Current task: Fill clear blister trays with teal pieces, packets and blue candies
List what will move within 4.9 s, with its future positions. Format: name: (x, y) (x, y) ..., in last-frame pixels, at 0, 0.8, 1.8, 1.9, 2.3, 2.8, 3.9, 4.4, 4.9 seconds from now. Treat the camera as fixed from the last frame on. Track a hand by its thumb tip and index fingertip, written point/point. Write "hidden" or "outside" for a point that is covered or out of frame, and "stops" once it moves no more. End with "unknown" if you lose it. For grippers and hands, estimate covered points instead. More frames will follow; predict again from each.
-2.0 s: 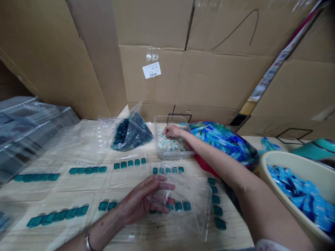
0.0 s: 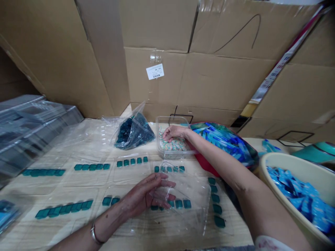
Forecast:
clear blister tray: (179, 202) (179, 202) (178, 202) (179, 202) (179, 202) (179, 202) (176, 203) (172, 188) (172, 188)
stack of small white-green packets: hidden hidden hidden hidden hidden hidden hidden (169, 133) (160, 191)

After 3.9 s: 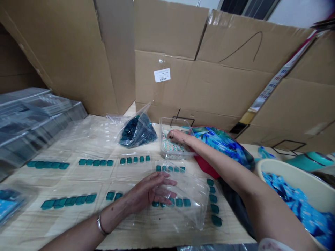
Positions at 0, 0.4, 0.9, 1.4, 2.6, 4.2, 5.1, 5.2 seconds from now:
clear blister tray: (178, 199) (175, 186) (176, 185) (185, 219) (187, 236) outside (141, 243) outside
stack of small white-green packets: hidden (173, 134) (165, 187) (173, 216) (162, 245) outside outside outside
blue pen-shaped candy stick: hidden hidden hidden hidden hidden (193, 223) (133, 219) (118, 223)
blue candy packet: hidden hidden hidden hidden hidden hidden (149, 245) outside
left hand: (162, 176)/(169, 176) (159, 172)/(166, 171) (160, 177)/(168, 177) (167, 205)/(175, 201) (163, 232)/(169, 218) (172, 245)/(178, 229) outside/(119, 240) outside/(101, 249)

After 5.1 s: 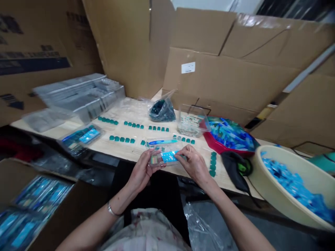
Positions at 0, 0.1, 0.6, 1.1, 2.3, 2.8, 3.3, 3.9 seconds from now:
clear blister tray: (165, 153) (157, 154) (95, 185) (82, 184) (100, 165) (96, 172) (82, 135) (80, 137)
stack of small white-green packets: (154, 160) (144, 161) (63, 201) (49, 205) (74, 189) (63, 197) (56, 145) (59, 144)
blue pen-shaped candy stick: (163, 142) (155, 143) (92, 172) (73, 175) (91, 159) (89, 160) (77, 126) (75, 131)
blue candy packet: (169, 157) (163, 158) (101, 188) (90, 184) (106, 165) (104, 172) (90, 134) (91, 135)
clear tray with five teal pieces: (122, 139) (122, 139) (122, 139) (116, 147) (96, 161) (91, 166) (78, 130) (76, 133)
left hand: (150, 154)/(155, 151) (141, 155)/(146, 152) (69, 193)/(76, 185) (56, 199)/(62, 192) (78, 174)/(85, 173) (63, 176)/(71, 167) (58, 134)/(62, 136) (54, 135)/(45, 133)
right hand: (179, 154)/(178, 155) (173, 148)/(172, 150) (117, 154)/(120, 143) (121, 155)/(119, 154) unknown

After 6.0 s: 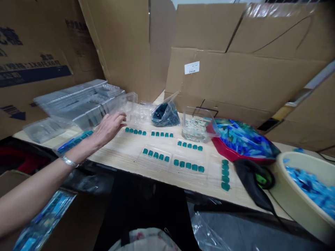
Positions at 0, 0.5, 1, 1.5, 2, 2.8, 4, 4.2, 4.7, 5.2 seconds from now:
clear blister tray: (121, 106) (139, 113) (162, 133) (206, 164) (196, 152) (200, 148) (198, 146) (198, 143) (194, 139) (194, 140)
stack of small white-green packets: hidden hidden hidden hidden hidden hidden (193, 126) (196, 119) (188, 137) (183, 143)
left hand: (126, 124)/(126, 120) (126, 125)/(129, 123) (143, 165)/(153, 164) (181, 177)/(187, 161) (186, 140)/(184, 138) (187, 138)/(191, 138) (186, 138)/(189, 138) (183, 134)/(188, 136) stops

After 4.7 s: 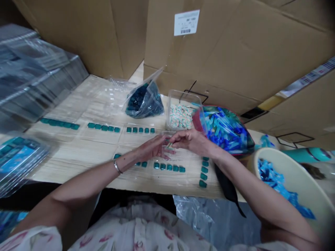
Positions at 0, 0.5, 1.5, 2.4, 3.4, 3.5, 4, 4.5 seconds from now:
stack of small white-green packets: (170, 144) (163, 151) (168, 153) (168, 154) (167, 150) (166, 149) (165, 155) (166, 153)
small white-green packet: hidden hidden hidden (178, 117) (183, 115) (183, 126) (167, 152) (167, 151)
right hand: (172, 147)/(170, 144) (167, 153)/(162, 157) (175, 120)/(175, 119) (179, 121)/(177, 120) (183, 117)/(183, 114) (183, 128)/(183, 123) (169, 153)/(166, 155) (169, 154)/(168, 150)

